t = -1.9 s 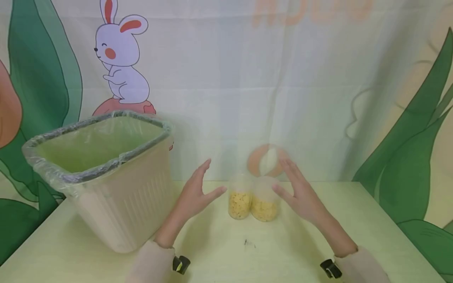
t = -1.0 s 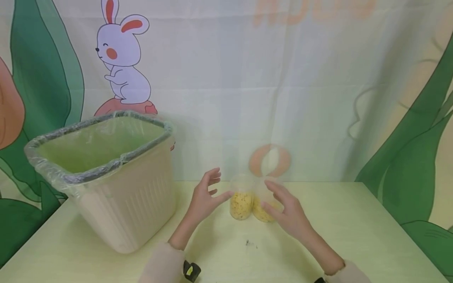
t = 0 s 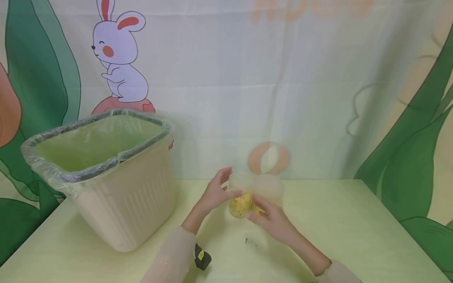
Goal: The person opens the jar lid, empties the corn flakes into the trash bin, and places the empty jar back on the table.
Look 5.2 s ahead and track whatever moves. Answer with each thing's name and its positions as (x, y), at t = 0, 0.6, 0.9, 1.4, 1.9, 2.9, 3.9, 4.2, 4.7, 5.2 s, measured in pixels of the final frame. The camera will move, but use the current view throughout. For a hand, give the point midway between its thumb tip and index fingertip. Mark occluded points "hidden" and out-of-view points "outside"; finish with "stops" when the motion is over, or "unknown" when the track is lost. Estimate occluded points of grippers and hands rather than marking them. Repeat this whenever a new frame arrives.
clear plastic jar of corn flakes: (241, 199) (240, 199) (238, 201) (236, 201) (238, 203) (244, 211) (246, 217) (247, 217) (246, 215) (246, 214)
translucent round jar lid: (241, 180) (240, 180) (238, 182) (234, 181) (232, 185) (234, 192) (234, 201) (234, 202) (232, 201) (232, 198)
left hand: (236, 176) (238, 177) (237, 178) (233, 178) (232, 180) (235, 188) (237, 194) (238, 195) (236, 194) (235, 192)
right hand: (247, 198) (246, 200) (244, 200) (241, 198) (240, 198) (242, 208) (244, 215) stops

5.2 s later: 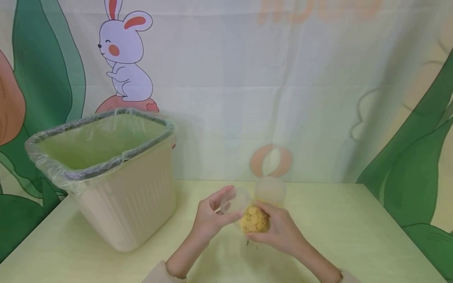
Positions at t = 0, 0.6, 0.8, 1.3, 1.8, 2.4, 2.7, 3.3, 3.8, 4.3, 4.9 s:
translucent round jar lid: (235, 200) (234, 206) (234, 208) (234, 210) (235, 204) stops

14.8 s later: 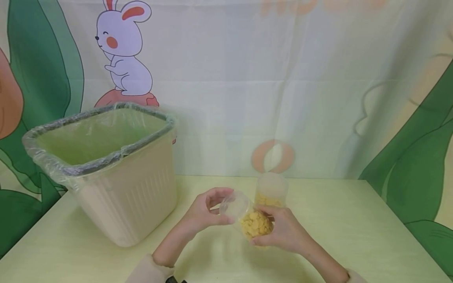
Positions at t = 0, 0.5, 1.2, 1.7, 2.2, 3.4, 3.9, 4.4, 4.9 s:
clear plastic jar of corn flakes: (252, 221) (253, 220) (253, 222) (253, 222) (254, 220) (263, 216) stops
translucent round jar lid: (234, 206) (233, 203) (236, 206) (235, 207) (233, 205) (220, 201) (221, 205) (220, 208) (221, 214)
left hand: (233, 200) (233, 200) (234, 199) (233, 200) (232, 197) (223, 196) (222, 199) (222, 203) (223, 207)
right hand: (250, 217) (250, 217) (251, 219) (251, 219) (252, 217) (262, 215) stops

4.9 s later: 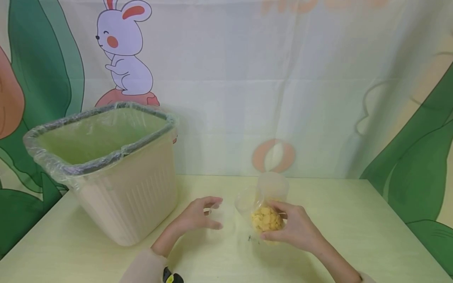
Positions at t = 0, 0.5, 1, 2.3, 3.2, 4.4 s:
clear plastic jar of corn flakes: (261, 215) (262, 215) (261, 215) (260, 216) (260, 213) (257, 200)
translucent round jar lid: (222, 214) (222, 220) (221, 222) stops
left hand: (223, 206) (223, 211) (222, 214) (222, 216) (224, 213) (216, 201)
right hand: (261, 213) (261, 213) (260, 213) (259, 214) (260, 210) (257, 197)

